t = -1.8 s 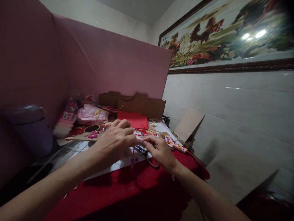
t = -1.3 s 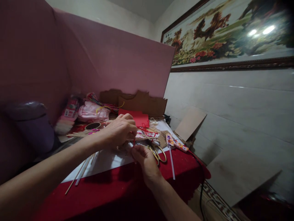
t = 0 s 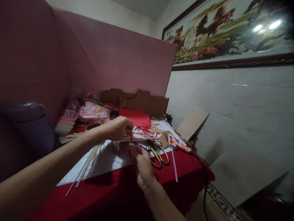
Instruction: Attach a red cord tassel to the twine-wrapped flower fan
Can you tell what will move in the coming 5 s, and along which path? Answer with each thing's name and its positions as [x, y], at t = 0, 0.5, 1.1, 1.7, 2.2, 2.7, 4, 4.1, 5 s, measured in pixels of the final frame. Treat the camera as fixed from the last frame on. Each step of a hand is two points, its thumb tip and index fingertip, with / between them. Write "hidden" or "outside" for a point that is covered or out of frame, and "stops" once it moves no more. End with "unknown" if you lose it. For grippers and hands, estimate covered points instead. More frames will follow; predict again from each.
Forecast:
twine-wrapped flower fan: [126, 139] [126, 140] [126, 140] [125, 140] [125, 139] hidden [118, 134] [119, 135] [116, 133]
right hand: [130, 146]/[130, 149] [129, 146]/[129, 148] [127, 146]/[128, 147] [127, 145]/[126, 146] [135, 153]/[134, 149] [138, 147]/[134, 148] [137, 142]/[132, 138] [136, 141]/[131, 137] [128, 125]/[129, 125]

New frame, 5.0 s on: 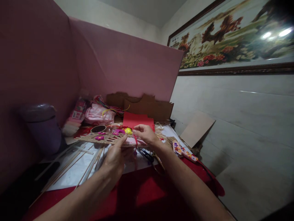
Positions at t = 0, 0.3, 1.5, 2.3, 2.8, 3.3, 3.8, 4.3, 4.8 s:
twine-wrapped flower fan: [122, 138] [128, 130] [135, 121] [131, 120] [132, 121] [131, 120] [116, 109] [116, 108] [123, 105]
red cord tassel with purple bead: [136, 146] [133, 147] [139, 132] [137, 131] [136, 130] [135, 130] [122, 119] [122, 118] [126, 120]
left hand: [129, 137]/[131, 137] [125, 135]/[126, 133] [132, 115]/[138, 114] [129, 113]/[135, 113] [129, 114]/[134, 113] [128, 113]/[132, 114] [112, 103]/[113, 103] [111, 102]/[112, 103] [116, 104]/[115, 104]
right hand: [133, 129]/[134, 129] [153, 125]/[150, 124] [149, 129]/[144, 120] [147, 128]/[143, 116] [146, 129]/[138, 120] [153, 130]/[154, 113] [152, 140]/[152, 141] [144, 133]/[146, 143] [142, 133]/[143, 142]

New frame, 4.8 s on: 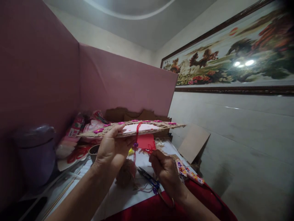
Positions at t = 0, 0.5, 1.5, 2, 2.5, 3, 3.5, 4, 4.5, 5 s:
twine-wrapped flower fan: [133, 127] [145, 112] [141, 102] [136, 101] [133, 103] [136, 108] [135, 119] [132, 127] [133, 131] [132, 131]
red cord tassel with purple bead: [136, 144] [140, 148] [140, 148] [142, 149] [138, 148] [137, 148] [143, 156] [139, 158] [139, 155] [135, 154]
left hand: [126, 126]/[126, 126] [129, 125]/[130, 120] [128, 123]/[127, 109] [130, 127]/[127, 113] [130, 123]/[127, 109] [127, 120]/[131, 111] [131, 126]/[136, 124] [131, 129]/[133, 129] [133, 130]/[134, 128] [130, 125]/[131, 126]
right hand: [151, 156]/[152, 167] [152, 151]/[152, 160] [148, 149]/[148, 152] [145, 135]/[151, 135] [148, 143]/[149, 143] [147, 151]/[149, 154] [145, 130]/[144, 134] [144, 129]/[143, 131] stops

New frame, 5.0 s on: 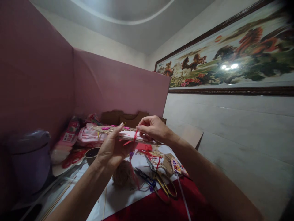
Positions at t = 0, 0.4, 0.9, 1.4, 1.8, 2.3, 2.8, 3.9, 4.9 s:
twine-wrapped flower fan: [127, 132] [125, 134] [124, 131] [125, 129] [125, 128] [124, 128] [124, 127] [123, 129] [123, 134]
left hand: [125, 127]/[127, 127] [129, 130]/[128, 131] [133, 134]/[132, 130] [134, 138]/[134, 127] [132, 139]/[130, 130] [133, 136]/[129, 131] [133, 136]/[130, 131] [133, 135]/[130, 131] [129, 135]/[127, 131]
right hand: [138, 129]/[139, 131] [136, 129]/[137, 131] [137, 128]/[138, 131] [136, 128]/[139, 130] [135, 126]/[138, 129] [142, 129]/[137, 129] [137, 133]/[137, 134] [139, 132]/[135, 135] [145, 144]/[133, 140]

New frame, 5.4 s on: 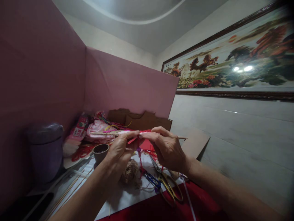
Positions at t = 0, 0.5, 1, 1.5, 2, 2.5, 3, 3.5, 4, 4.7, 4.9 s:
twine-wrapped flower fan: [133, 133] [133, 133] [132, 131] [133, 130] [132, 130] [132, 131] [132, 131] [133, 130] [135, 129] [137, 127] [137, 127]
right hand: [153, 142]/[141, 136] [155, 134]/[148, 129] [145, 135]/[143, 133] [147, 135]/[146, 137] [149, 137]/[149, 138] [147, 139]/[147, 143] [143, 139]/[143, 144] [140, 137]/[142, 144] [141, 136]/[142, 142] [141, 136]/[144, 144] [141, 136]/[144, 144]

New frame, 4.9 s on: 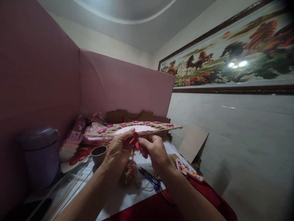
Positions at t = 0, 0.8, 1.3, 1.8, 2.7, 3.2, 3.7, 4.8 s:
twine-wrapped flower fan: [133, 128] [133, 127] [132, 126] [132, 126] [135, 125] [136, 125] [134, 128] [129, 143]
red cord tassel with purple bead: [134, 148] [134, 148] [134, 147] [135, 147] [135, 146] [135, 150] [137, 154] [136, 169]
left hand: [135, 131]/[133, 128] [136, 132]/[133, 129] [135, 130]/[132, 130] [137, 129]/[132, 130] [138, 130]/[136, 128] [139, 129]/[134, 124] [143, 139]/[139, 134] [137, 155]/[133, 149]
right hand: [137, 137]/[141, 144] [139, 139]/[141, 146] [138, 137]/[141, 144] [138, 135]/[140, 142] [138, 136]/[139, 143] [151, 133]/[147, 138] [150, 136]/[147, 143] unknown

